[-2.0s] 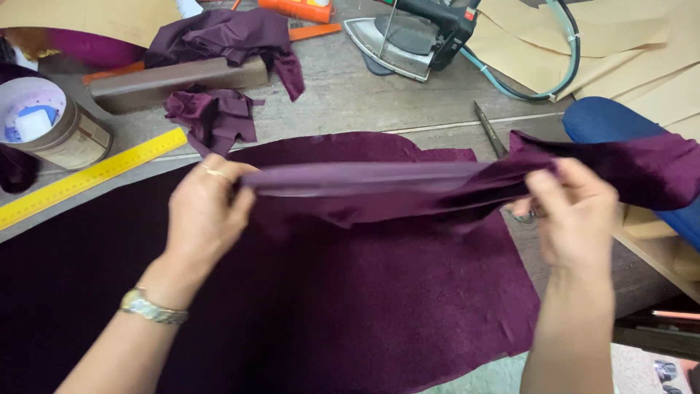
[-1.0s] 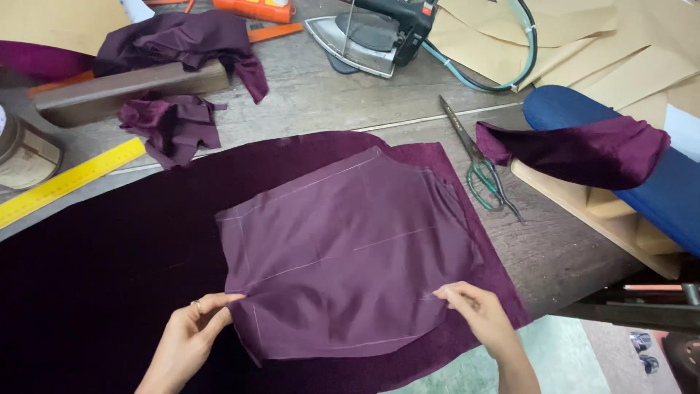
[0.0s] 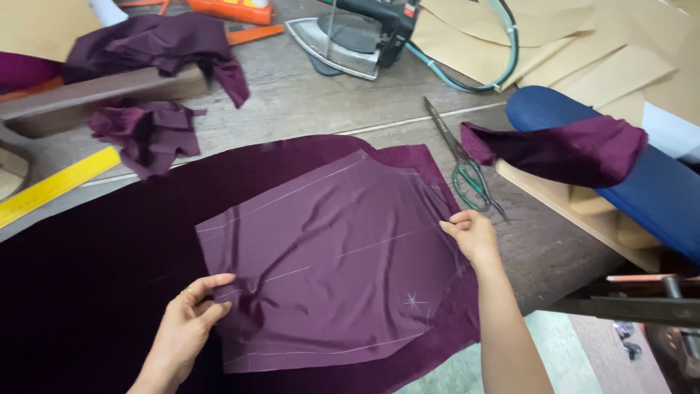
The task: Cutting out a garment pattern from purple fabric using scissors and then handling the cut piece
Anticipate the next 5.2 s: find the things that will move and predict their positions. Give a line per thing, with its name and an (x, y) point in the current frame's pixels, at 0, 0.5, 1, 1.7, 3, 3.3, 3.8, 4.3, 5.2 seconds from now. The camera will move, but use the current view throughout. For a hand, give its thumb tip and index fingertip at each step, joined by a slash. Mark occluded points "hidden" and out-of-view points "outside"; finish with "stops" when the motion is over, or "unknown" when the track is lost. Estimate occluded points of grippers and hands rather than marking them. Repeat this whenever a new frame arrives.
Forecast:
chalk-marked purple sleeve piece: (334, 263) (334, 263) (332, 263) (345, 266) (361, 256) (361, 226) (232, 261) (217, 270) (213, 270)
left hand: (228, 306)/(235, 280) (226, 309)/(237, 277) (229, 291)/(234, 277) (248, 304)/(250, 239) (239, 315)/(249, 305) (213, 266)/(196, 236) outside (51, 372)/(45, 350) (85, 370)/(85, 352)
right hand: (442, 224)/(452, 223) (449, 224)/(454, 225) (442, 219)/(445, 217) (446, 221)/(452, 221) (470, 217)/(473, 214) (478, 165)/(483, 176) (425, 180)/(431, 188) (362, 240)/(364, 241) (348, 265)/(366, 274)

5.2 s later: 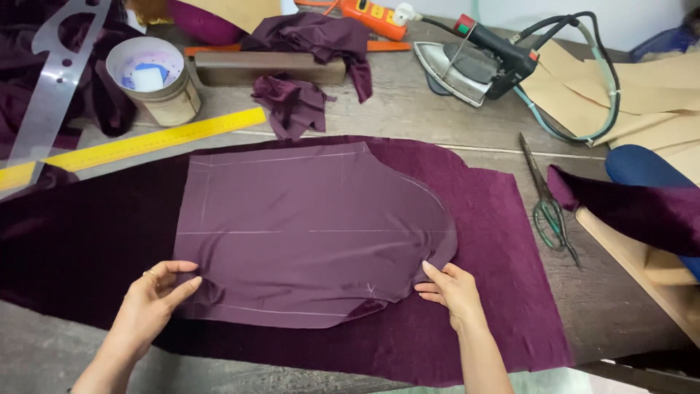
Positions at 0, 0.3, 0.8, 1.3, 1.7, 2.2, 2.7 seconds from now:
left hand: (198, 283)/(198, 269) (201, 288)/(202, 273) (199, 291)/(201, 280) (191, 293)/(195, 282) stops

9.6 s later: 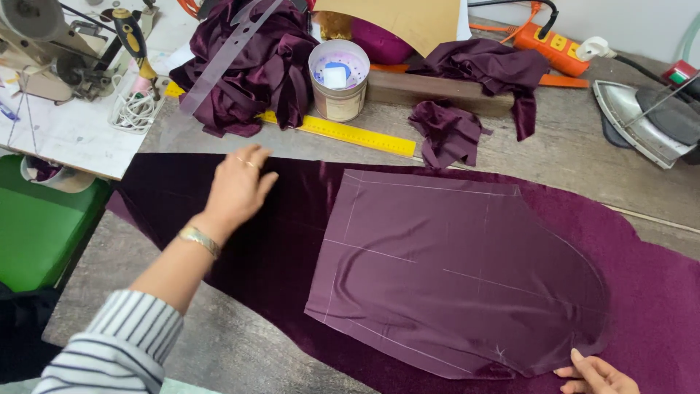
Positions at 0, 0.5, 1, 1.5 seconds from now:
left hand: (273, 175)/(266, 151) (189, 190)/(168, 167) (169, 231)/(146, 240) (180, 236)/(163, 239)

